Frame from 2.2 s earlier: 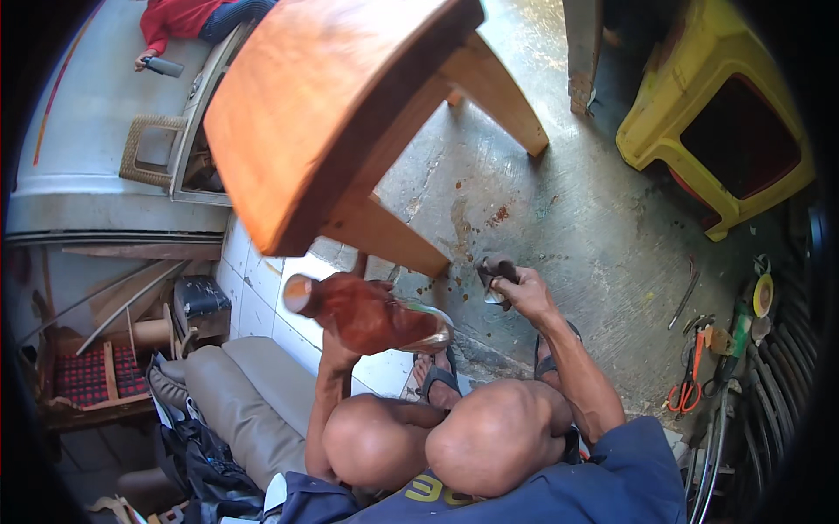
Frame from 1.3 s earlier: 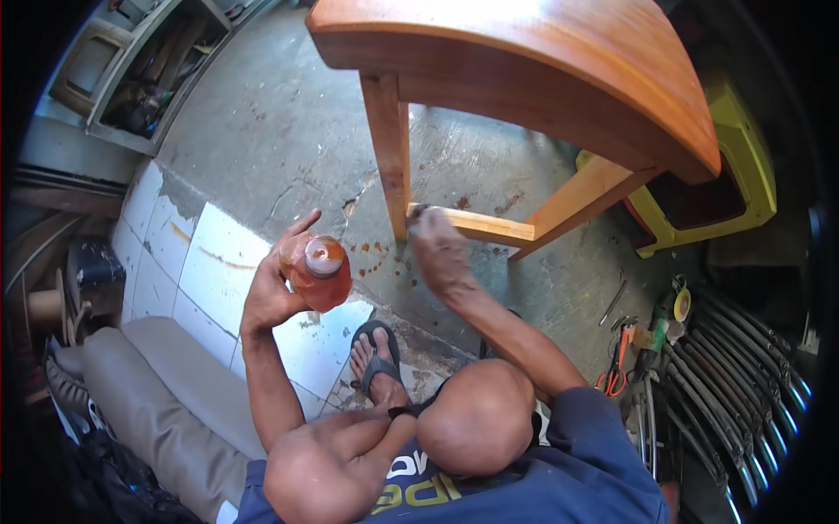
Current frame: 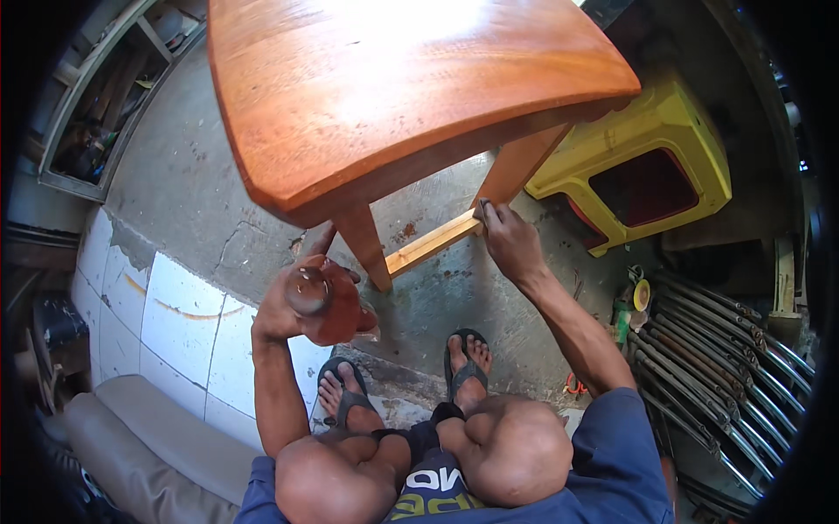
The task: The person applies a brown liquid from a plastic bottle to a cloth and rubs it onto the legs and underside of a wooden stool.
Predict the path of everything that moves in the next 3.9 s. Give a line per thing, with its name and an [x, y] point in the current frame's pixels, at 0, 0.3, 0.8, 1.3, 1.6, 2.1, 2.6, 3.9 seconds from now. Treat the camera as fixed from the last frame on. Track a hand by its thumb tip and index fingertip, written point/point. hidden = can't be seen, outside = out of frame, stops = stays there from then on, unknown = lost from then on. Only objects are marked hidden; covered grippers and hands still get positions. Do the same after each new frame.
plastic bottle of brown liquid: [329, 304] [300, 309] [317, 348] [309, 354] [310, 350] [326, 324] [292, 347] [326, 351]
stained brown cloth: [482, 211] [390, 255] [419, 314] [402, 312] [404, 311] [479, 242] [443, 255] [441, 233]
left hand: [322, 341]/[333, 258] [316, 335]/[297, 263] [320, 348]/[319, 341] [312, 351]/[309, 345] [316, 348]/[308, 343] [324, 345]/[319, 325] [310, 372]/[292, 333] [347, 376]/[328, 333]
right hand: [483, 222]/[481, 209] [399, 265]/[396, 259] [420, 319]/[416, 322] [403, 320]/[396, 324] [406, 318]/[398, 323] [474, 251]/[473, 248] [428, 273]/[420, 252] [448, 214]/[449, 206]

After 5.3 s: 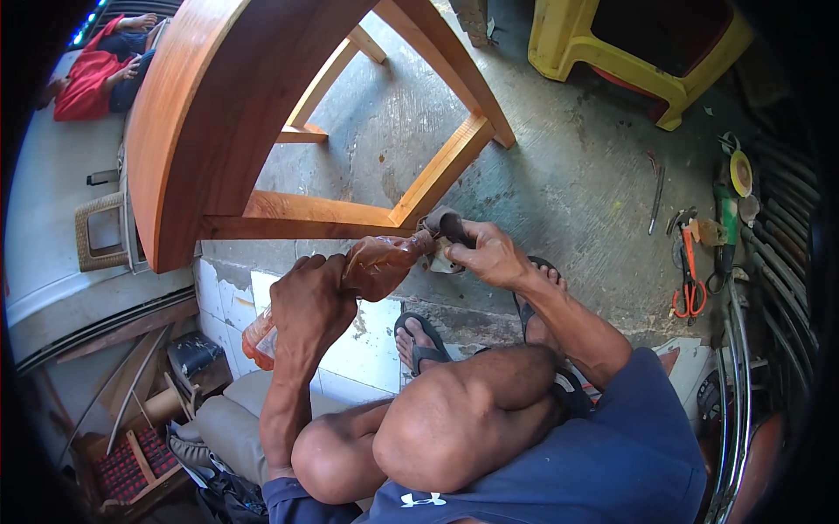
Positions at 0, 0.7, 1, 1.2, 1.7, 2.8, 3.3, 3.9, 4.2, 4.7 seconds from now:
plastic bottle of brown liquid: [343, 283] [330, 297] [271, 332] [278, 330] [284, 321] [320, 309] [319, 312] [341, 291] [334, 298] [347, 302]
stained brown cloth: [448, 236] outside [249, 237] [417, 6] [260, 222] [407, 253] [406, 255] [472, 137] [401, 220] [471, 131]
left hand: [345, 287]/[340, 274] [347, 313]/[327, 278] [290, 345]/[269, 320] [300, 340]/[277, 318] [307, 335]/[279, 304] [322, 309]/[317, 292] [322, 308]/[317, 293] [347, 304]/[333, 289] [352, 305]/[331, 281] [364, 315]/[344, 284]
right hand: [448, 249]/[439, 247] [405, 18]/outside [273, 256]/[251, 246] [398, 63]/[399, 27] [293, 227]/[254, 229] [414, 271]/[394, 258] [411, 271]/[393, 263] [469, 164]/[460, 146] [415, 224]/[401, 208] [474, 146]/[461, 123]

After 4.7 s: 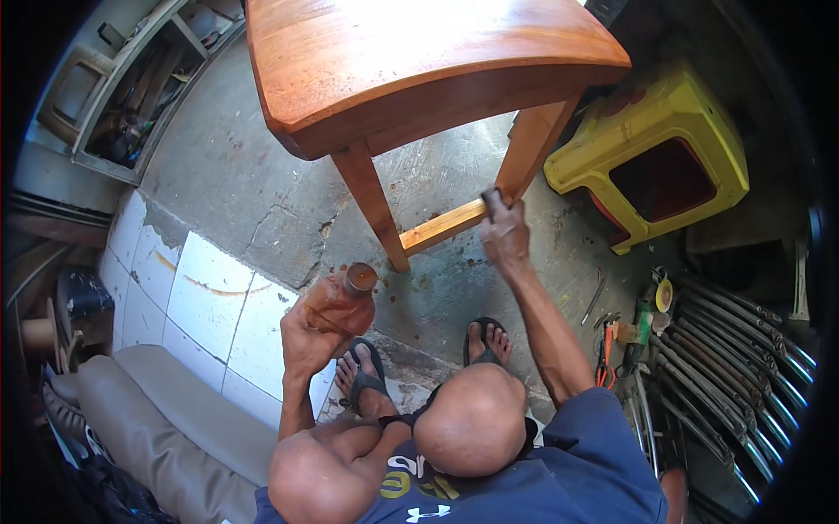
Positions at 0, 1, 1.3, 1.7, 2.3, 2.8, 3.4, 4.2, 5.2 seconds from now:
plastic bottle of brown liquid: [336, 305] [327, 304] [323, 313] [320, 318] [319, 304] [384, 299] [403, 312] [317, 292] [329, 273]
stained brown cloth: [493, 202] [421, 268] [416, 282] [408, 283] [419, 279] [528, 147] [538, 171] [434, 268] [428, 270]
left hand: [350, 324]/[337, 286] [322, 313]/[317, 289] [323, 310]/[317, 293] [322, 314]/[318, 301] [321, 305]/[317, 288] [402, 312]/[395, 286] [407, 327]/[399, 304] [315, 287]/[319, 280] [330, 275]/[329, 258]
right hand: [490, 214]/[487, 192] [420, 284]/[411, 283] [415, 299]/[405, 297] [407, 301]/[399, 295] [419, 296]/[409, 291] [534, 160]/[524, 141] [544, 181]/[541, 164] [435, 293]/[430, 294] [424, 293]/[415, 295]

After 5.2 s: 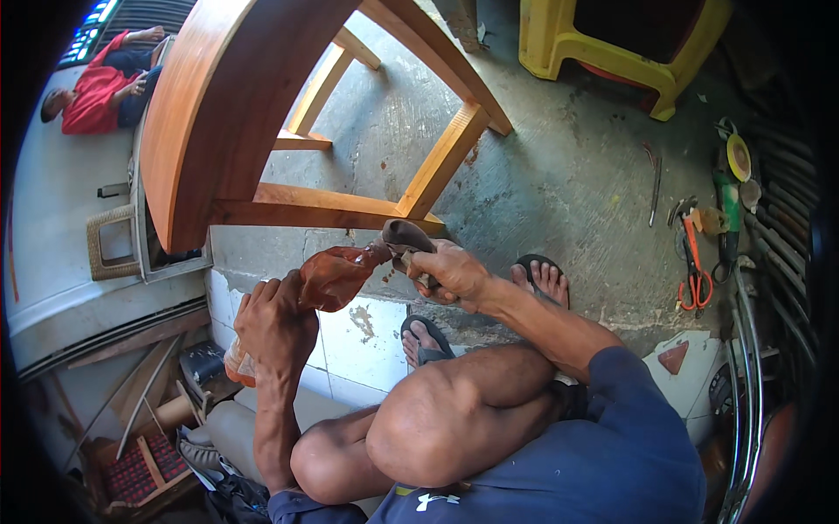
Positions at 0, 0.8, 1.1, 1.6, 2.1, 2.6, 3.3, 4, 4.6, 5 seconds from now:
plastic bottle of brown liquid: [305, 292] [299, 286] [298, 286] [322, 280] [329, 305] [331, 303] [336, 306] [346, 310] stops
stained brown cloth: [408, 244] [413, 239] [411, 237] [430, 219] [489, 140] [491, 160] [487, 143] [500, 136] [540, 128] [507, 119]
left hand: [306, 293]/[301, 281] [298, 283]/[289, 278] [298, 285]/[288, 278] [313, 285]/[309, 267] [342, 308]/[328, 285] [353, 308]/[340, 287] [354, 315]/[341, 287] [366, 323]/[355, 285] [363, 322]/[351, 285] [367, 319]/[357, 281]
right hand: [409, 269]/[407, 272] [412, 263]/[406, 266] [411, 264]/[406, 265] [447, 241]/[435, 244] [491, 129]/[494, 138] [498, 158]/[499, 162] [494, 134]/[497, 136] [500, 136]/[502, 140] [525, 131]/[523, 112] [497, 133]/[510, 115]

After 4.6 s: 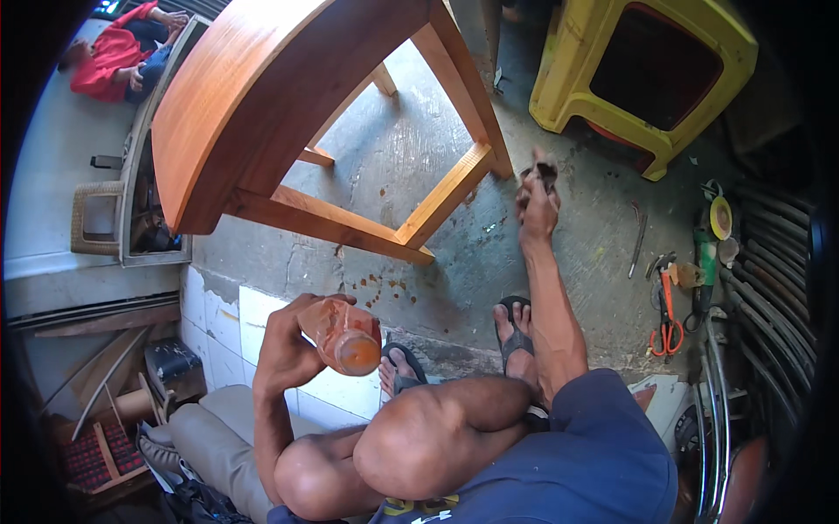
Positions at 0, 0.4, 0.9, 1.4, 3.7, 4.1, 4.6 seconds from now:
plastic bottle of brown liquid: [341, 334] [349, 333] [365, 336] [352, 314] [278, 248] [236, 264] [256, 256]
stained brown cloth: [540, 177] [508, 163] [497, 82] [461, 58] [331, 179] [327, 164] [406, 80]
left hand: [356, 344]/[348, 307] [362, 341]/[357, 303] [361, 344]/[356, 310] [360, 327]/[348, 299] [256, 236]/[262, 189] [230, 266]/[225, 233] [242, 268]/[251, 206]
right hand: [526, 178]/[526, 159] [497, 175]/[511, 159] [482, 115]/[498, 78] [475, 76]/[455, 44] [335, 208]/[313, 164] [356, 167]/[309, 157] [434, 85]/[390, 73]

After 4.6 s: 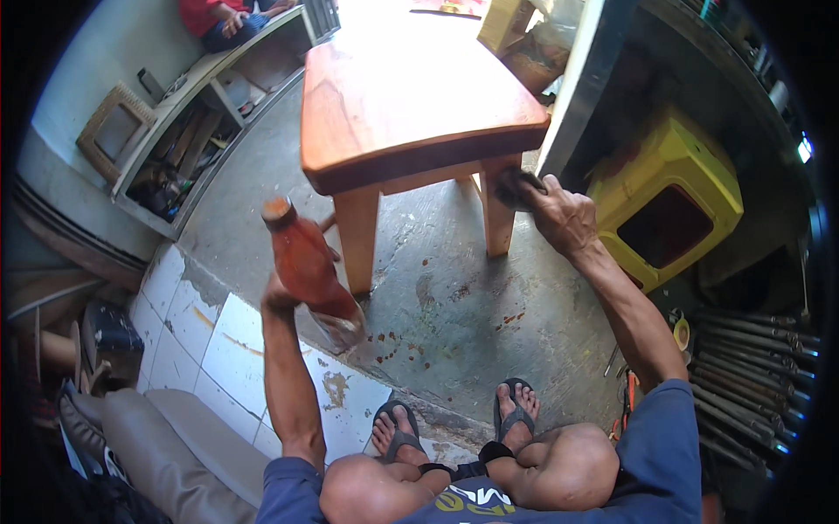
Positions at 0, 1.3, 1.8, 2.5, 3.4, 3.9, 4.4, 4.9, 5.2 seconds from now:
plastic bottle of brown liquid: [312, 275] [355, 356] [354, 353] [323, 349] [314, 350] [309, 355] [339, 360] [323, 375] [320, 376]
stained brown cloth: [516, 187] [456, 326] [447, 328] [451, 198] [400, 262] [399, 289] [414, 316] [396, 329] [394, 333]
left hand: [301, 280]/[320, 224] [354, 356]/[353, 346] [360, 350]/[351, 343] [340, 365]/[318, 338] [334, 365]/[308, 338] [334, 368]/[311, 341] [341, 377]/[330, 351] [329, 377]/[325, 360] [322, 378]/[321, 364]
right hand: [531, 199]/[511, 177] [456, 342]/[447, 341] [449, 340]/[437, 344] [441, 239]/[444, 228] [416, 276]/[417, 241] [417, 310]/[411, 281] [414, 332]/[409, 328] [402, 344]/[396, 351] [400, 346]/[396, 356]

